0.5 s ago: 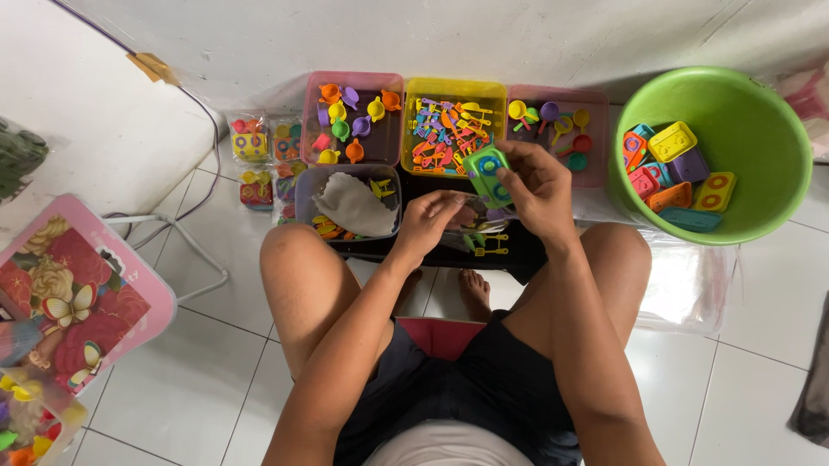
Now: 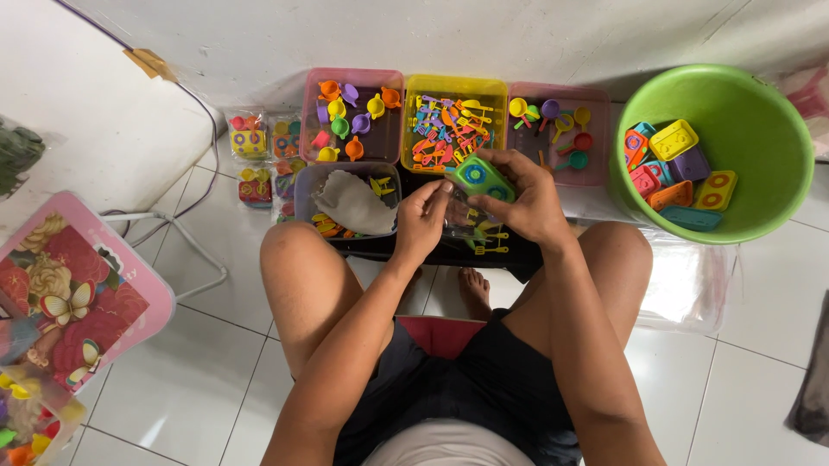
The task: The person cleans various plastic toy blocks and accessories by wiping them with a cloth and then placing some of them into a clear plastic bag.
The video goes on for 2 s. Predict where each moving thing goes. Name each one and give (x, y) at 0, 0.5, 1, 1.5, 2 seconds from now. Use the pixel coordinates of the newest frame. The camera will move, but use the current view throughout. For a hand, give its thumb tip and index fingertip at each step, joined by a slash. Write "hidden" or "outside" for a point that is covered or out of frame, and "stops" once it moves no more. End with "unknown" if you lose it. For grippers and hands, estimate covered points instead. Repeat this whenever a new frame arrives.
left hand: (450, 184)/(457, 182) (444, 186)/(451, 194) (457, 188)/(461, 185) (457, 197)/(449, 182) (460, 208)/(456, 166)
right hand: (471, 199)/(480, 154) (483, 188)/(484, 155) (492, 182)/(486, 155) (499, 175)/(496, 150) (500, 176)/(495, 150)

